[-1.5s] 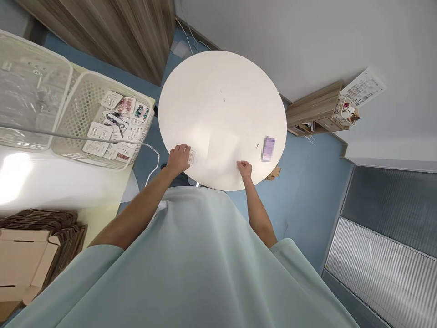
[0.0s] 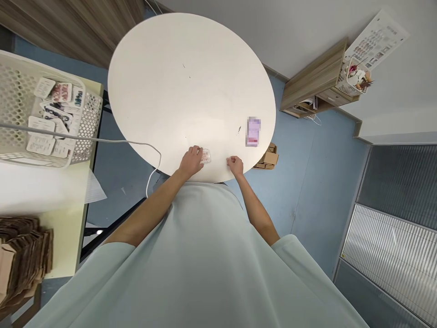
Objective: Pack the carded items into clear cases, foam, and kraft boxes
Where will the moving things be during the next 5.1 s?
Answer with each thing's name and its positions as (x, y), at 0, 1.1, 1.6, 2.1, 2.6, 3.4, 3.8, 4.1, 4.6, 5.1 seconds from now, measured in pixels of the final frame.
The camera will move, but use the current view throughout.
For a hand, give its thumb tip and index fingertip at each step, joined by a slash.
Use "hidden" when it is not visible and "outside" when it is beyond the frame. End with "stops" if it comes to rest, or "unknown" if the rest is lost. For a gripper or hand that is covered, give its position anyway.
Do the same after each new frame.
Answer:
white foam sheet: (216, 146) (198, 141) (198, 143) (197, 144) (198, 145) (197, 152) (195, 146) (196, 147) (197, 146) (197, 153)
left hand: (202, 164)/(203, 149) (196, 156)/(196, 156) (194, 158)/(194, 159) (198, 158)/(196, 148) (204, 169)/(207, 153) (201, 164)/(203, 155) (194, 155)/(189, 151) (193, 152)/(185, 146) (199, 152)/(197, 139) (204, 166)/(199, 149)
right hand: (228, 158)/(228, 159) (197, 164)/(199, 167) (209, 155)/(212, 156) (206, 157)/(208, 158) (204, 155)/(209, 161) (210, 159)/(205, 153) (204, 151)/(206, 150) (204, 149)/(207, 148) (201, 154)/(198, 144) (203, 164)/(200, 154)

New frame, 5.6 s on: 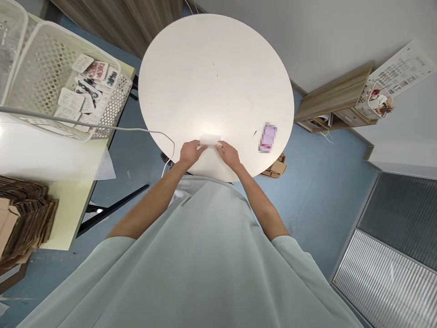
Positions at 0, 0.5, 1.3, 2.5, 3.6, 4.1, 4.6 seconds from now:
white foam sheet: (210, 141) (209, 138) (180, 132) (165, 129) stops
kraft cardboard mailer box: (7, 226) (7, 226) (7, 226) (7, 226) (22, 208) (20, 209) (25, 206)
left hand: (206, 147)/(204, 145) (201, 142)/(198, 141) (174, 138)/(176, 130) (164, 167)/(167, 161) (20, 220)/(20, 211) (21, 219)/(28, 212) (5, 220)/(25, 214)
right hand: (216, 145)/(216, 144) (217, 138)/(215, 131) (181, 146)/(184, 147) (183, 162)/(181, 162) outside (32, 218)/(30, 213) (53, 212)/(48, 205)

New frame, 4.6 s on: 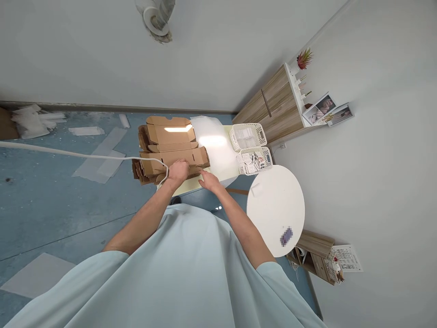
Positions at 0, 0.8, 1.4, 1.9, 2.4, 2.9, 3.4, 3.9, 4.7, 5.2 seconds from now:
kraft cardboard mailer box: (175, 160) (187, 137) (268, 179) (280, 210) (269, 217) stops
left hand: (190, 167)/(190, 170) (197, 144)/(206, 137) (264, 192)/(274, 194) (265, 220)/(269, 225) (255, 222)/(258, 223) (256, 218)/(258, 219) (256, 216)/(254, 218) (257, 211)/(258, 205) (257, 214)/(256, 212) (259, 215)/(259, 210)
right hand: (200, 180)/(197, 174) (198, 180)/(196, 174) (283, 188)/(280, 190) (282, 228)/(279, 227) (269, 234)/(267, 234) (274, 225)/(275, 222) (265, 224)/(273, 218) (260, 228)/(271, 220) stops

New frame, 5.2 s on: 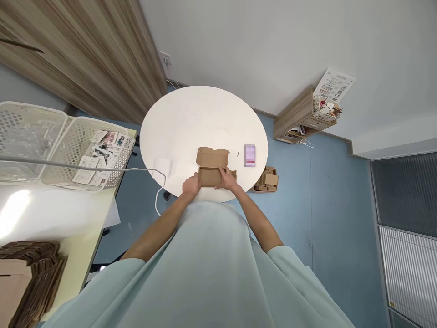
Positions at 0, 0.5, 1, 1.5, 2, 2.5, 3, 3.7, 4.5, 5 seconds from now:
white foam sheet: (163, 167) (163, 167) (163, 167) (163, 167) (163, 167) (163, 167) (163, 167) (163, 167) (158, 164) (180, 154)
left hand: (200, 181)/(198, 176) (199, 179)/(200, 163) (203, 188)/(204, 165) (202, 188)/(204, 166) (203, 189)/(203, 167) (206, 183)/(200, 169) (199, 182)/(197, 183) (193, 172)/(188, 171) (170, 171)/(155, 168) (184, 159)/(184, 155)
right hand: (213, 190)/(218, 165) (212, 189)/(217, 166) (213, 188)/(216, 165) (235, 178)/(235, 178) (221, 177)/(223, 176) (225, 179)/(225, 180) (226, 181)/(225, 182) (224, 174)/(227, 176) (217, 172)/(218, 175) (217, 165)/(218, 163)

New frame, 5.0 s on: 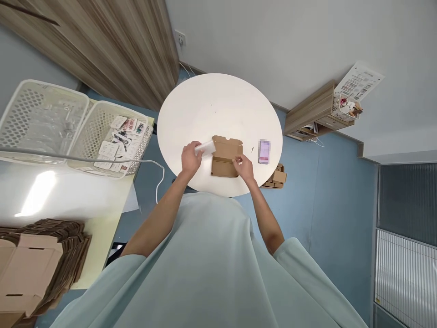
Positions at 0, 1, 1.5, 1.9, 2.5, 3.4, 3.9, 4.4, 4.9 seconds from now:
white foam sheet: (206, 149) (239, 165) (245, 165) (258, 154) (258, 154) hidden hidden hidden hidden
kraft cardboard mailer box: (226, 158) (227, 157) (227, 157) (228, 158) (231, 150) (231, 158) (228, 162) stops
left hand: (202, 151)/(202, 147) (222, 166)/(222, 164) (222, 171)/(224, 168) (217, 149)/(210, 140) (224, 143)/(212, 129) (215, 162)/(217, 155) (214, 171)/(215, 165) (217, 165)/(213, 159) (223, 163)/(218, 161)
right hand: (234, 160)/(234, 157) (233, 166)/(230, 166) (232, 171)/(229, 173) (243, 154)/(245, 153) (243, 145)/(248, 139) (240, 170)/(240, 164) (235, 176)/(236, 172) (237, 172)/(238, 169) (239, 169)/(237, 171)

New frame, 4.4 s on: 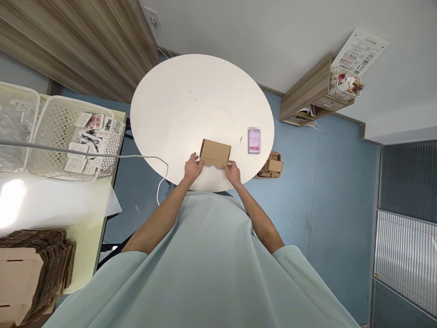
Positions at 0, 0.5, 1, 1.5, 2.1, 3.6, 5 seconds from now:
kraft cardboard mailer box: (215, 154) (215, 157) (214, 161) (217, 163) stops
left hand: (202, 159)/(198, 153) (206, 157)/(203, 155) (205, 161)/(205, 157) (206, 164)/(207, 160) (204, 162)/(205, 156) (202, 161)/(203, 157) (205, 165)/(207, 159)
right hand: (225, 165)/(227, 162) (226, 163)/(224, 164) (225, 158)/(226, 160) (232, 162)/(228, 157) (232, 160)/(229, 158) (233, 160)/(230, 155) (235, 165)/(231, 160)

